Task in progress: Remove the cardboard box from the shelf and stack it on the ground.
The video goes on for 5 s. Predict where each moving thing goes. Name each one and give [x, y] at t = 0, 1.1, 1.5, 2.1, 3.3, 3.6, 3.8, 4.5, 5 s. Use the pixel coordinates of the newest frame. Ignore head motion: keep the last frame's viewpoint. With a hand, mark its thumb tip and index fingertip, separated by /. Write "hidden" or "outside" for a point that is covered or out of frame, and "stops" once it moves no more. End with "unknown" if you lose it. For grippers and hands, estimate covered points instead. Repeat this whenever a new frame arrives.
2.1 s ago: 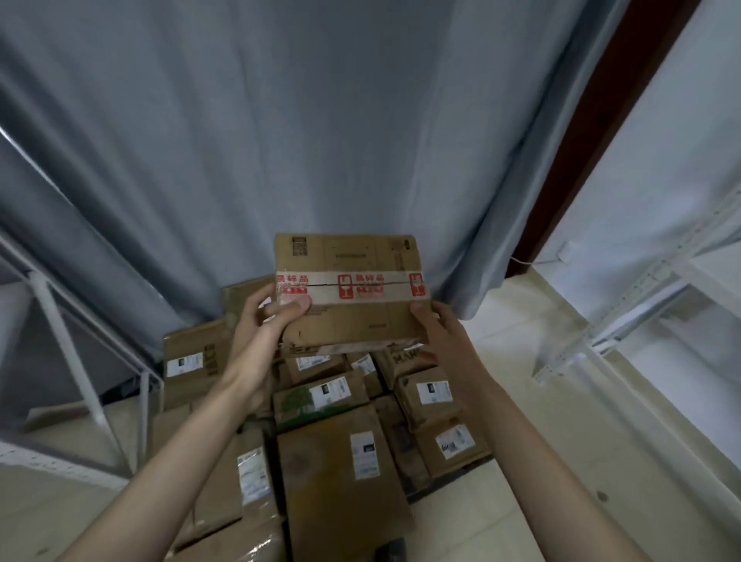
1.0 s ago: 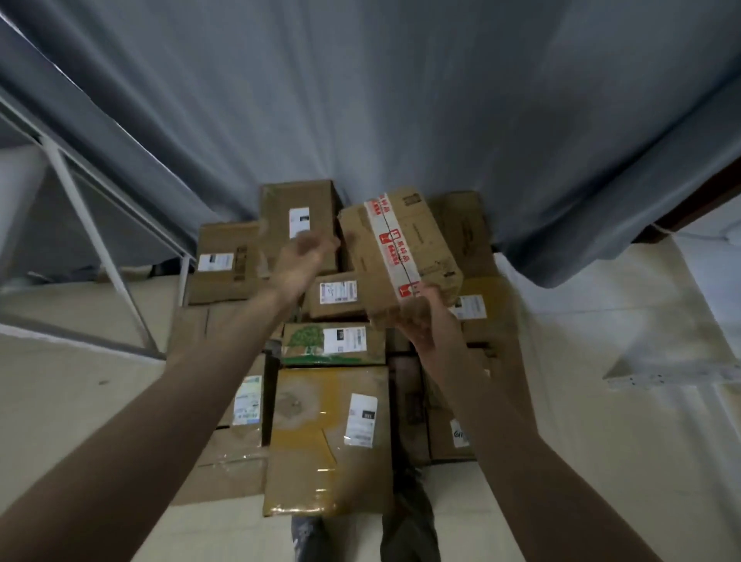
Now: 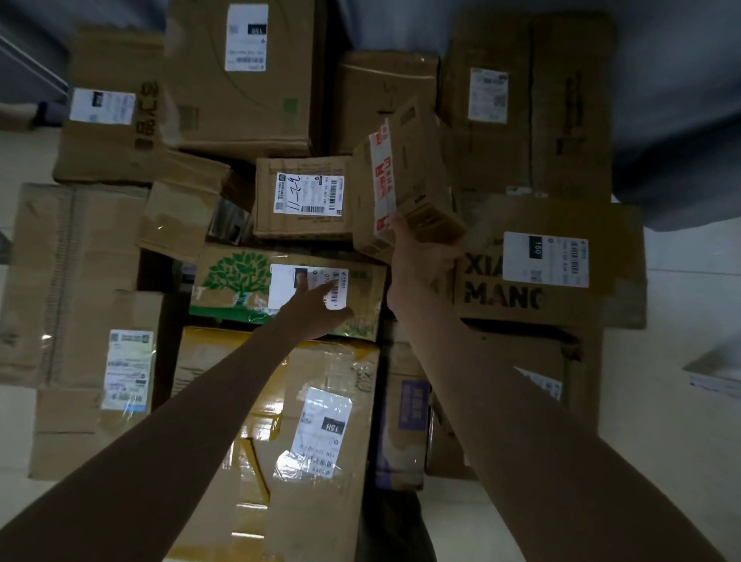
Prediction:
small cardboard box with red-and-white tape: [405, 183] [398, 214] stops
left hand: [353, 311]/[333, 280] [332, 348]/[320, 313] [145, 475]/[169, 376] unknown
right hand: [385, 213]/[447, 235] [368, 333]/[367, 330] [209, 486]/[232, 425] unknown

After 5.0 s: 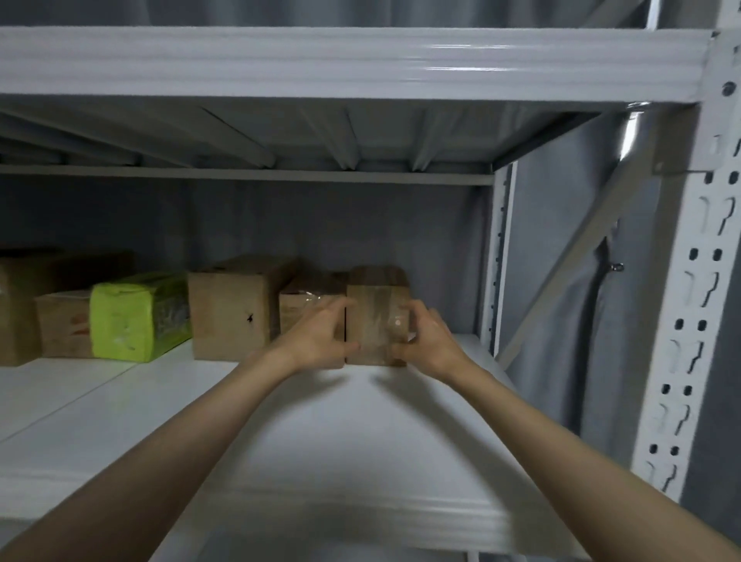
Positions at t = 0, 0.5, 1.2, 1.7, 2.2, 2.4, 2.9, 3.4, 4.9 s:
YOUFE cardboard box marked 4-3-24: [377, 315] [379, 317] [397, 327] [397, 350] [406, 364] [409, 391] [413, 522] outside hidden
left hand: [360, 343]/[354, 299] [369, 320]/[364, 277] [410, 336]/[388, 278] [430, 364]/[371, 286] [434, 397]/[372, 313] [435, 469]/[366, 343] outside/[269, 556] unknown
right hand: [388, 352]/[398, 306] [378, 328]/[396, 276] [409, 308]/[435, 280] [443, 342]/[437, 311] [484, 428]/[497, 386] [493, 464]/[516, 404] outside/[627, 552] unknown

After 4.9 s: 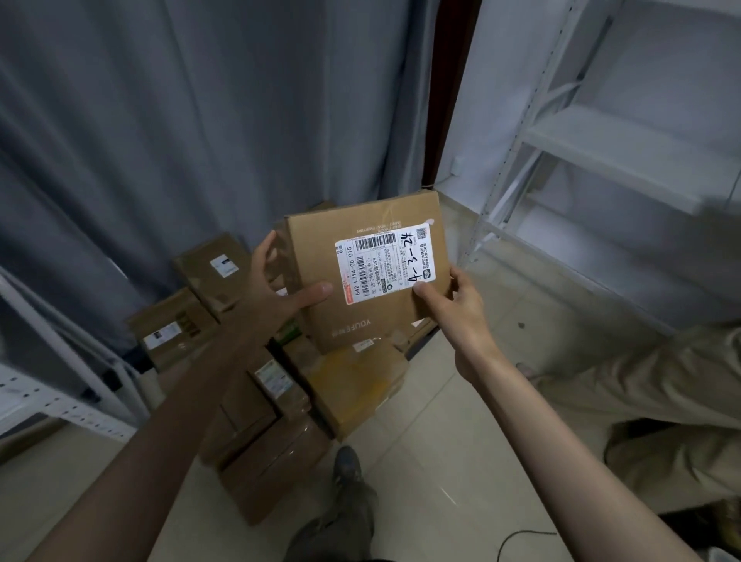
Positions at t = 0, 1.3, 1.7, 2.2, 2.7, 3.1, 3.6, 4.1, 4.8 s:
YOUFE cardboard box marked 4-3-24: [365, 270] [321, 123] [319, 111] [319, 121] [297, 157] [292, 212] [290, 242] [292, 232] [300, 196]
left hand: [335, 285]/[279, 229] [308, 126]/[266, 145] [307, 117]/[268, 136] [309, 126]/[265, 140] [296, 174]/[273, 180] [285, 230]/[272, 234] [287, 256]/[275, 258] [291, 254]/[277, 258] [289, 240]/[264, 238]
right hand: [417, 280]/[435, 263] [350, 133]/[353, 126] [339, 123]/[337, 118] [341, 136]/[338, 134] [317, 170]/[317, 168] [311, 222]/[309, 219] [302, 244]/[303, 246] [301, 243]/[302, 244] [287, 232]/[272, 226]

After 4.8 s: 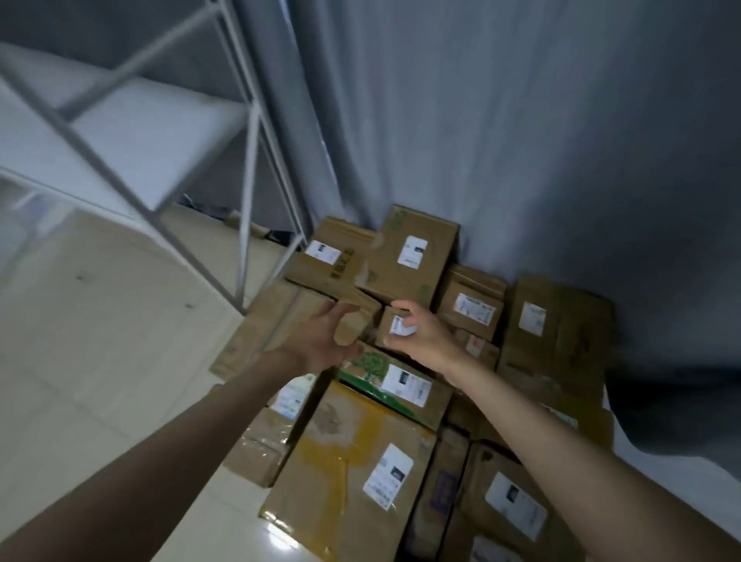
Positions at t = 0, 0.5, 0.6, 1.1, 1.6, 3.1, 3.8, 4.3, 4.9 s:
left hand: [362, 348]/[356, 306] outside outside outside outside outside outside outside outside
right hand: [380, 335]/[390, 303] outside outside outside outside outside outside outside unknown

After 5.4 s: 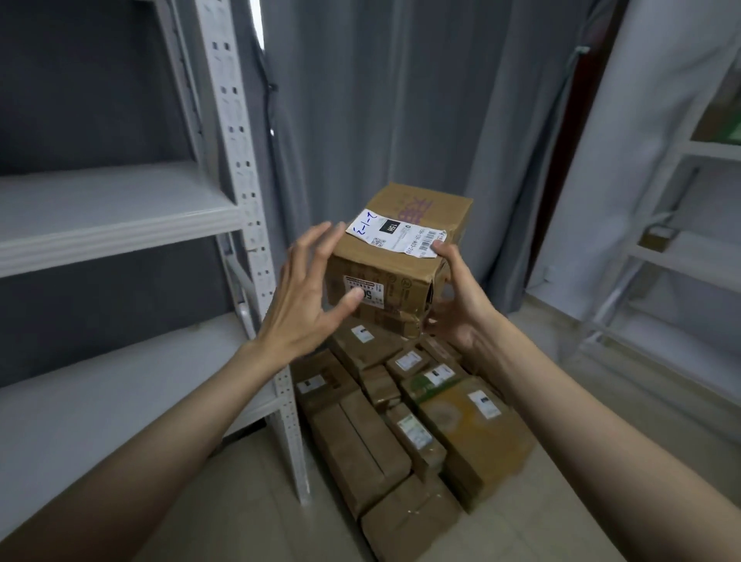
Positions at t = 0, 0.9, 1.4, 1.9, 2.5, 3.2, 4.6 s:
cardboard box with purple print marked 2-1-3: [397, 257] [436, 288] [416, 342] [411, 423] [404, 479] [403, 493] hidden
left hand: [362, 286]/[339, 224] [415, 281]/[411, 289] [395, 334]/[394, 343] [387, 426]/[368, 449] [393, 497]/[382, 500] [387, 513]/[370, 518] [277, 283]/[255, 270]
right hand: [430, 245]/[411, 264] [463, 274]/[450, 294] [435, 323]/[427, 345] [424, 415]/[421, 438] [412, 482]/[413, 505] [404, 516]/[405, 525] [298, 261]/[275, 251]

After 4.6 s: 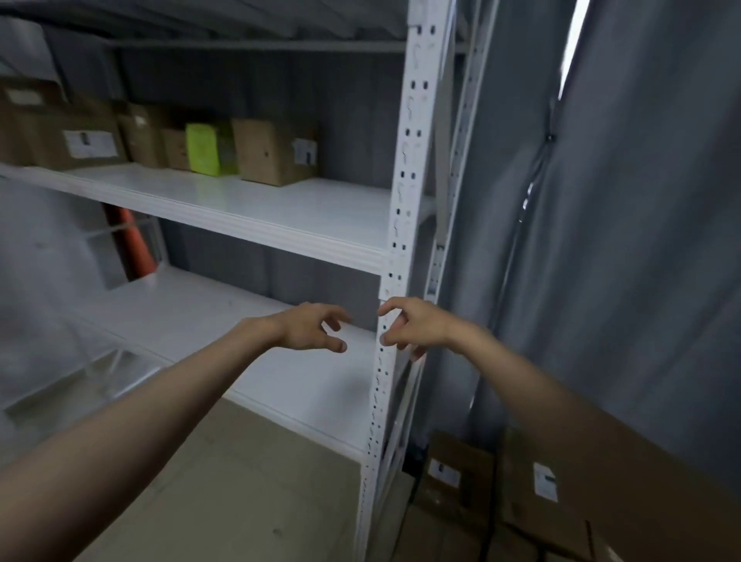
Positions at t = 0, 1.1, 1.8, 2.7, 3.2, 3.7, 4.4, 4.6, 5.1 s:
cardboard box marked 3-1-13: [75, 139] [75, 139] [75, 139] [64, 137] [70, 136] [73, 137] [209, 155] [248, 165] [303, 262]
left hand: [346, 347]/[351, 321] [1, 247]/[16, 229] [38, 190]/[33, 174] [58, 135]/[27, 108] [63, 131]/[37, 111] [31, 120]/[11, 105] [170, 145]/[174, 126] [200, 159]/[216, 139] [213, 236]/[270, 203]
right hand: [382, 340]/[378, 314] [53, 233]/[57, 223] [71, 180]/[69, 170] [72, 152]/[76, 143] [79, 144]/[93, 131] [86, 121]/[108, 128] [215, 151]/[236, 145] [238, 164]/[261, 156] [241, 278]/[275, 279]

